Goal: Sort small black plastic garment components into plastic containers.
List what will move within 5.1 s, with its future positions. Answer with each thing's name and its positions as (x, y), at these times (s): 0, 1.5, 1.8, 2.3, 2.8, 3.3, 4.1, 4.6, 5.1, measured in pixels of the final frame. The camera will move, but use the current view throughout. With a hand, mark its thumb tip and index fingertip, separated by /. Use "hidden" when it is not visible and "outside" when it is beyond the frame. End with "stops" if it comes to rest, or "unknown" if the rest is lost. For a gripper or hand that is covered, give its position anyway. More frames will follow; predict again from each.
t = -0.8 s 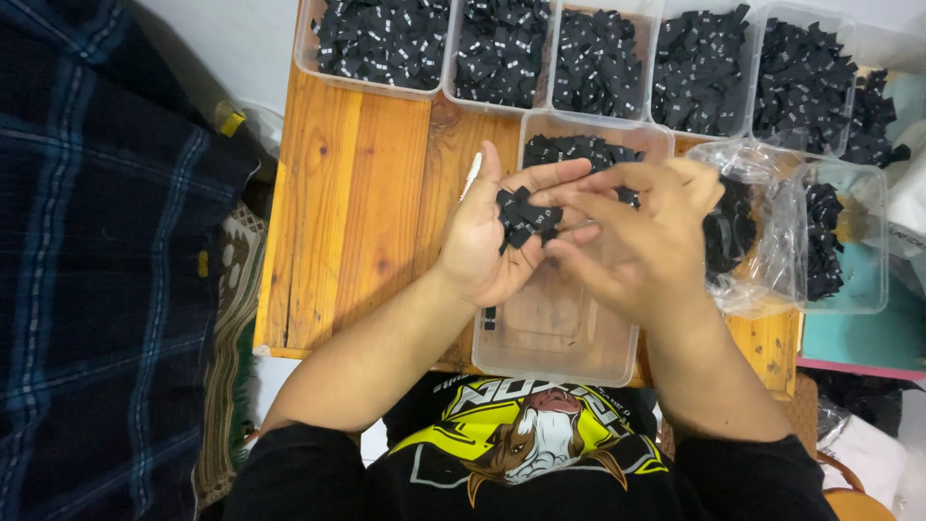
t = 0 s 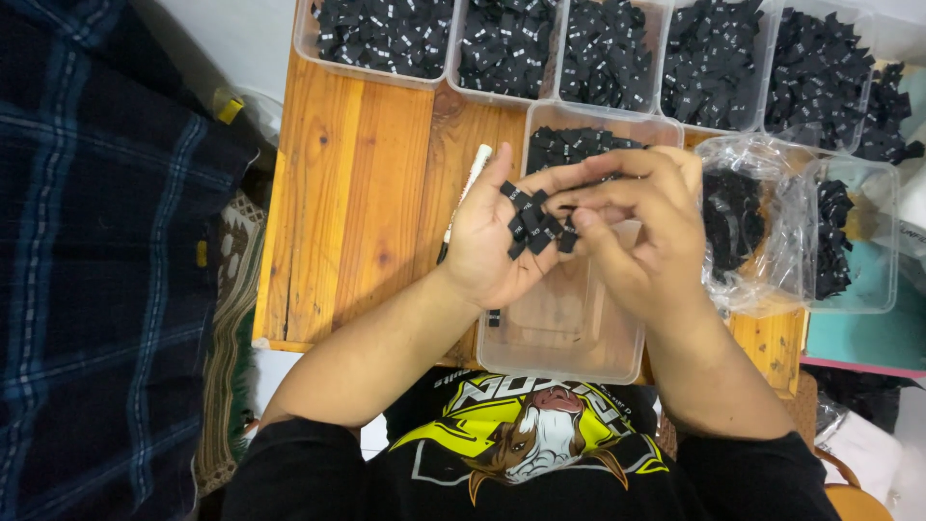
bunch of small black size labels: (532, 221) (528, 219) (530, 226) (522, 216) (520, 213) (524, 207) stops
single small black size label: (567, 237) (612, 196) (611, 196) (650, 153) hidden hidden hidden hidden hidden
left hand: (504, 148)/(605, 163) (530, 164)/(599, 167) (554, 189)/(603, 176) (535, 176)/(588, 168) (531, 175)/(583, 164) (503, 153)/(586, 143) (506, 158)/(589, 146) (514, 161)/(585, 139) (525, 166)/(590, 144)
right hand: (584, 204)/(582, 198) (624, 171)/(629, 173) (626, 171)/(632, 174) (644, 152)/(645, 150) (624, 166)/(636, 165) (655, 176)/(647, 126) (577, 240)/(591, 218) unknown

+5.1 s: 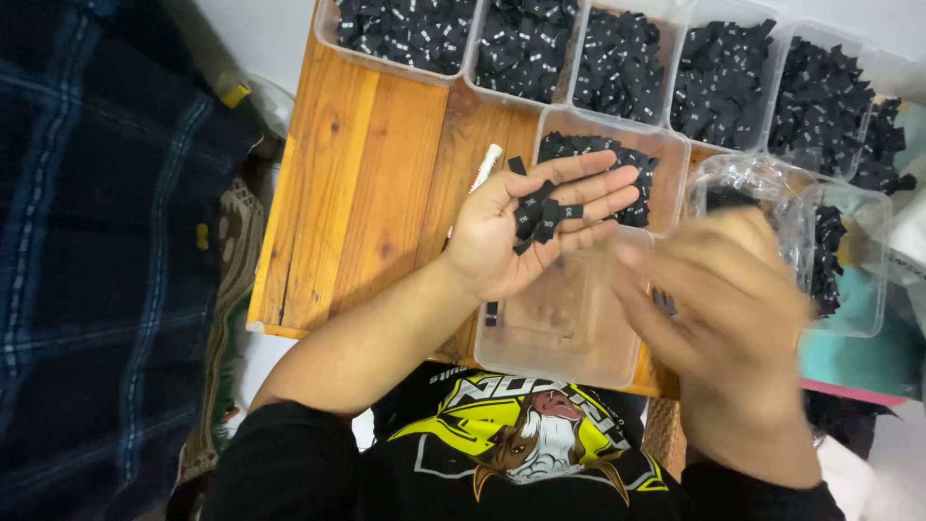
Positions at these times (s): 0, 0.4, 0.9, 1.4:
right hand: (630, 290)/(632, 279) (505, 418)/(495, 381) (553, 324)/(570, 323) (577, 266)/(596, 269)

